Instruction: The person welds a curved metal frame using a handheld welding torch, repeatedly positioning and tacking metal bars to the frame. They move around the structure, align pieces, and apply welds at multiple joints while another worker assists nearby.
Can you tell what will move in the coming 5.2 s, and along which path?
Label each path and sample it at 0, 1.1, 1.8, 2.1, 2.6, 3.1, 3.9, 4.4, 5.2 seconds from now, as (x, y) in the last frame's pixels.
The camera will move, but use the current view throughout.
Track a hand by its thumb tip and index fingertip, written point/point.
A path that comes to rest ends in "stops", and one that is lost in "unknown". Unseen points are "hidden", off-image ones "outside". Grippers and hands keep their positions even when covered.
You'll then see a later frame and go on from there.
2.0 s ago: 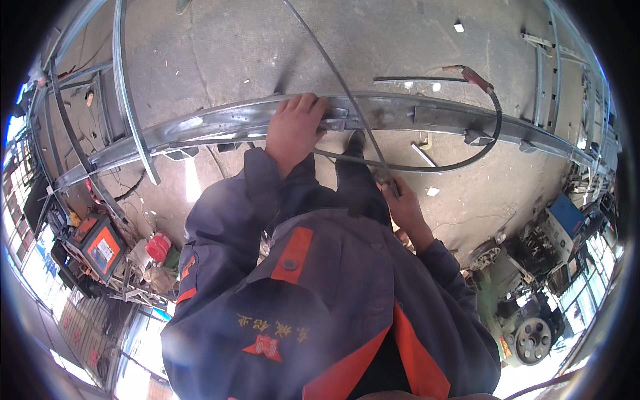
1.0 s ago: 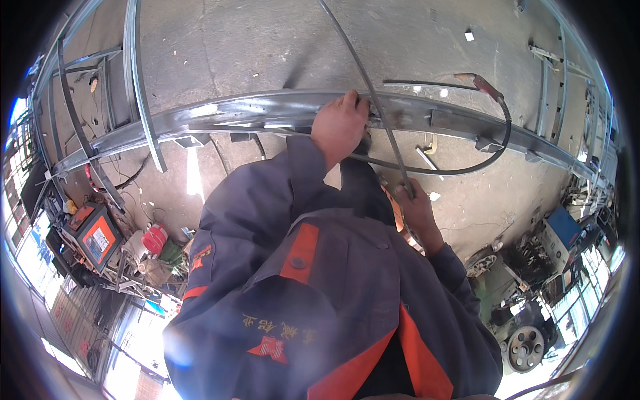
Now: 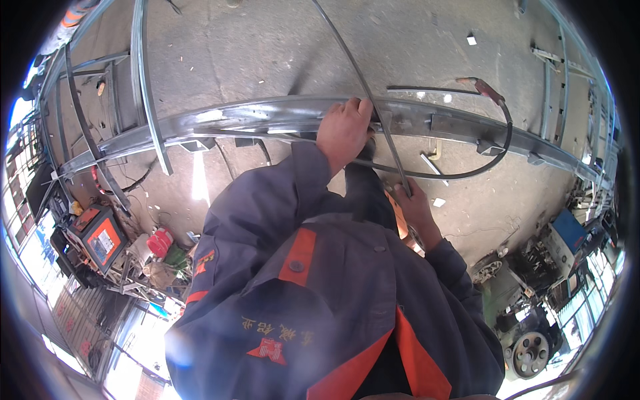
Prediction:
red-handled welding torch: (487, 90) (487, 90) (487, 90) (487, 90) (487, 90) (487, 90) (487, 90) (490, 94) (561, 158)
long thin dark metal bar: (371, 98) (336, 40) (336, 35) (342, 45) (360, 81) (361, 83) (351, 60) (379, 119) (379, 119)
left hand: (369, 133)/(364, 113) (360, 72)/(339, 52) (360, 71)/(341, 53) (359, 71)/(339, 52) (355, 67)/(335, 51) (355, 66)/(334, 51) (344, 110)/(330, 82) (319, 147)/(309, 120) (332, 128)/(323, 91)
right hand: (397, 188)/(400, 182) (396, 186)/(398, 180) (396, 185)/(398, 182) (395, 182)/(397, 178) (394, 183)/(394, 178) (393, 183)/(394, 180) (393, 187)/(400, 175) (504, 109)/(516, 106) (536, 203)/(539, 192)

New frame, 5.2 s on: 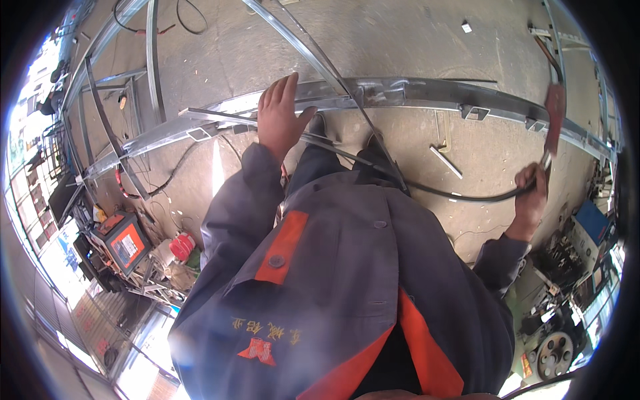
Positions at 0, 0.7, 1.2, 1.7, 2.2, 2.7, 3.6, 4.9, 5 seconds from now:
red-handled welding torch: (555, 110) (458, 135) (426, 146) (413, 161) (448, 169) (379, 169) (365, 167) stops
left hand: (311, 107)/(296, 76) (333, 101)/(347, 68) (335, 103)/(346, 73) (337, 105)/(347, 79) (339, 104)/(349, 80) (340, 103)/(351, 78) (335, 103)/(347, 82) (340, 102)/(351, 78) (340, 102)/(350, 77)
right hand: (537, 164)/(539, 153) (445, 173)/(439, 165) (405, 166)/(405, 158) (393, 173)/(396, 164) (454, 198)/(406, 177) (377, 183)/(374, 176) (357, 184)/(360, 179) stops

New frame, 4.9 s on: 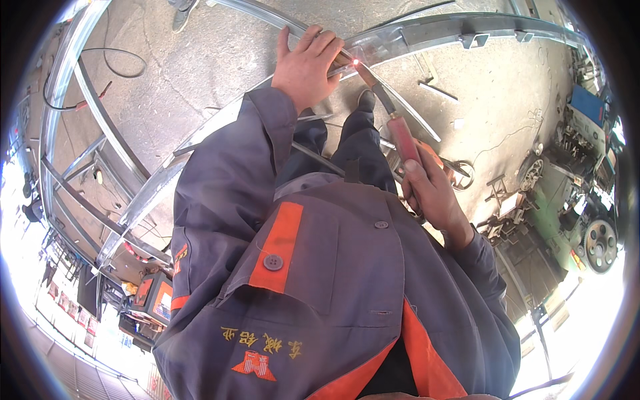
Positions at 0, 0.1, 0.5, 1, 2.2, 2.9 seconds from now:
red-handled welding torch: (402, 137) (401, 135) (399, 135) (397, 135) (580, 164) (585, 108)
galvanized square metal tube: (268, 14) (269, 14) (269, 15) (270, 14) outside outside
left hand: (337, 73)/(340, 42) (336, 73)/(339, 41) (327, 74)/(339, 41) (333, 79)/(338, 41) (346, 107)/(310, 100) (406, 91)/(387, 89)
right hand: (409, 160)/(399, 149) (408, 159)/(398, 150) (404, 160)/(398, 150) (401, 159)/(397, 150) (578, 166)/(572, 156) (579, 107)/(576, 103)

